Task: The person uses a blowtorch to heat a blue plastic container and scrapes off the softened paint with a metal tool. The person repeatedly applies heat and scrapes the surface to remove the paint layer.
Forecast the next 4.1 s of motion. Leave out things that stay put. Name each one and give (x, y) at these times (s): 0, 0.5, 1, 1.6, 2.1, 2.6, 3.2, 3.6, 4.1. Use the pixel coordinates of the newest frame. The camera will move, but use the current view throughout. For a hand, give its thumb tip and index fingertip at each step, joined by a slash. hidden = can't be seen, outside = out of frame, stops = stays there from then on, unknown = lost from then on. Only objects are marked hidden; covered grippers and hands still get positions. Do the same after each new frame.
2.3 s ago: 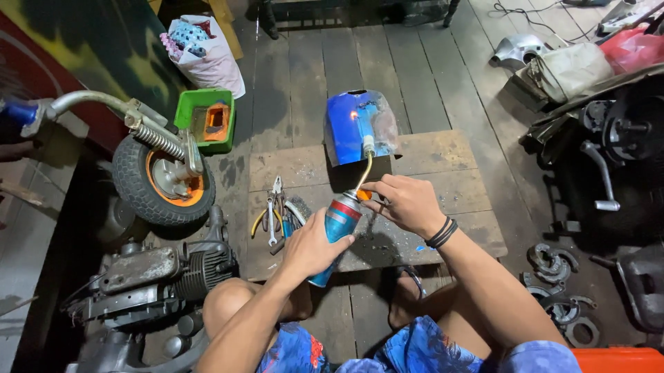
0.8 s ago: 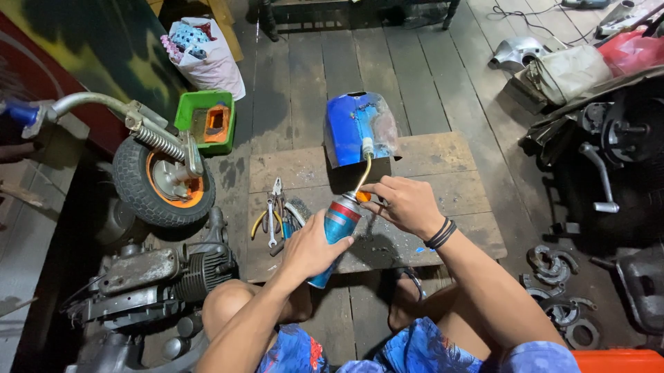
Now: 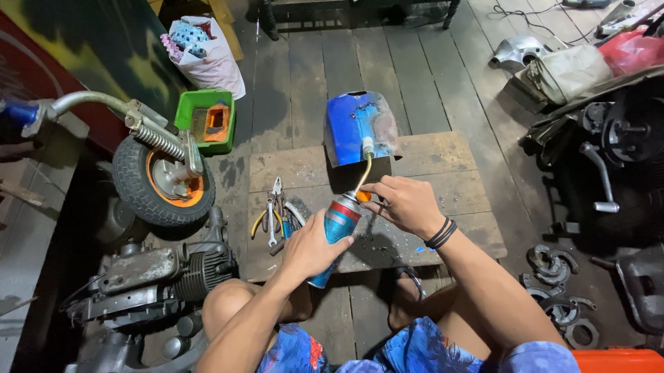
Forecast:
blowtorch with blue gas canister: (340, 224) (340, 223) (340, 224) (337, 225) (331, 224) (328, 220) stops
thin dark metal scraper: (382, 204) (382, 204) (382, 204) (381, 204) (442, 143) (419, 146) (398, 147) stops
left hand: (352, 241)/(328, 211) (353, 240)/(328, 211) (352, 240)/(328, 211) (348, 241)/(324, 213) (342, 239)/(320, 212) (341, 236)/(318, 210) (336, 236)/(313, 212) stops
right hand: (363, 202)/(365, 191) (362, 202)/(365, 191) (363, 202)/(365, 191) (359, 203)/(365, 193) (448, 138)/(435, 137) (426, 138)/(428, 138) (398, 135)/(400, 139) (400, 134)/(402, 139) (392, 138)/(396, 144)

